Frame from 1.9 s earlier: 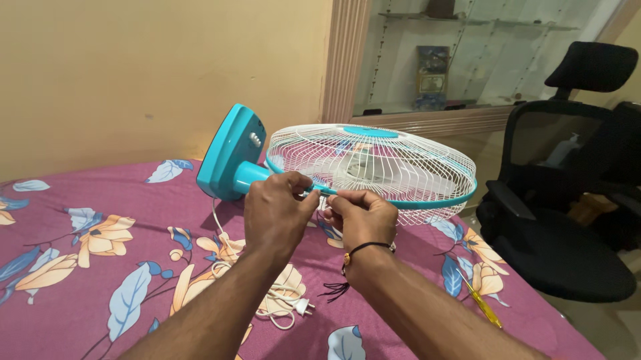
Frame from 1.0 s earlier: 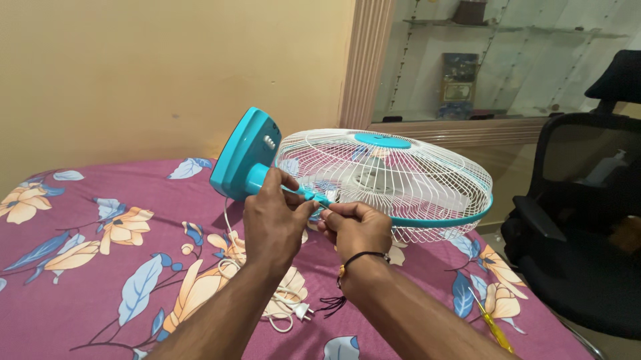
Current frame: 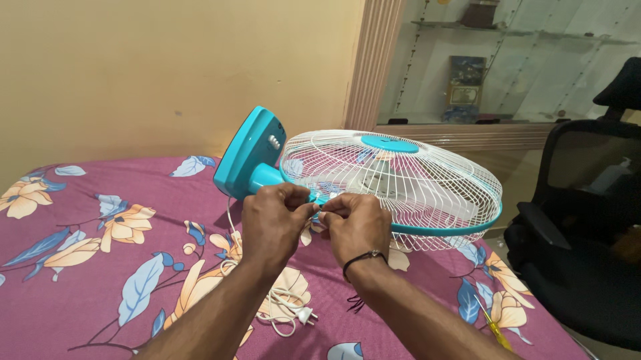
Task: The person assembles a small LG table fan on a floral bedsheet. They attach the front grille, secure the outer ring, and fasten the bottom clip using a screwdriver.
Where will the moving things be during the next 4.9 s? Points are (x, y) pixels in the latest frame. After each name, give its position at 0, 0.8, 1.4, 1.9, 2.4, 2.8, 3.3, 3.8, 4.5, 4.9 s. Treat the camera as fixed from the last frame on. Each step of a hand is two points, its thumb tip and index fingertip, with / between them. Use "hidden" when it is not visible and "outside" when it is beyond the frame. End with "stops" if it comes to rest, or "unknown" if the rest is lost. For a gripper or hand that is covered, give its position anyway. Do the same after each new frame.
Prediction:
small metal screw nut: (320, 209) (324, 212) (323, 212) (323, 209) (327, 203) (332, 197) hidden hidden hidden hidden
left hand: (313, 205)/(305, 193) (315, 206)/(308, 197) (315, 207)/(308, 198) (316, 205)/(305, 190) (320, 203)/(296, 185) (324, 197)/(305, 176) (329, 194)/(319, 183) (329, 196)/(319, 184) (326, 199)/(306, 183) (326, 198)/(309, 180)
right hand: (324, 214)/(323, 209) (332, 214)/(338, 210) (330, 213)/(336, 211) (330, 209)/(336, 209) (334, 209)/(332, 205) (342, 204)/(341, 200) (350, 201)/(344, 192) (348, 203)/(343, 195) stops

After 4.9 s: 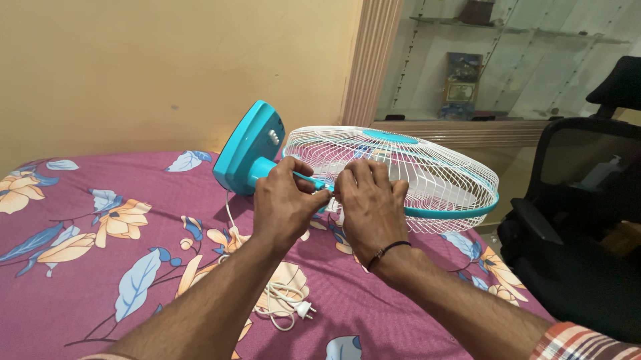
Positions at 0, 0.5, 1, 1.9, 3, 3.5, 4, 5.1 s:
left hand: (327, 193)/(309, 174) (328, 193)/(308, 179) (328, 194)/(312, 172) (328, 191)/(313, 176) (307, 198)/(308, 194) (306, 202)/(307, 201) (308, 207)/(310, 208) (307, 199)/(308, 209)
right hand: (344, 199)/(342, 193) (341, 196)/(343, 192) (343, 195)/(342, 189) (338, 193)/(336, 187) (333, 204)/(330, 203) (329, 208)/(329, 192) (329, 216)/(330, 211) (324, 216)/(328, 189)

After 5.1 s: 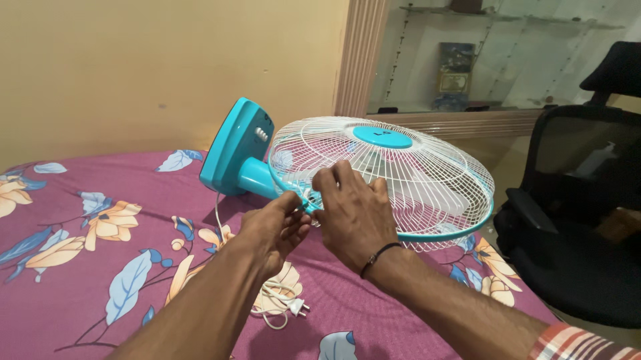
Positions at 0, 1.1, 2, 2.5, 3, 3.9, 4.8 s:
teal and white table fan: (348, 167) (349, 167) (341, 178) (352, 183) (362, 188) (365, 191) (352, 178)
small metal screw nut: hidden hidden (445, 339) hidden hidden (495, 184) (379, 181)
left hand: (301, 197)/(302, 208) (295, 201)/(304, 200) (279, 179)/(297, 179) (274, 204)/(286, 205) (304, 211)/(315, 206) (367, 211)/(361, 202) (353, 186)/(353, 185)
right hand: (317, 214)/(320, 188) (335, 198)/(342, 173) (461, 344)/(451, 335) (450, 341)/(446, 330) (449, 334)/(443, 335) (478, 177)/(478, 179) (392, 183)/(387, 175)

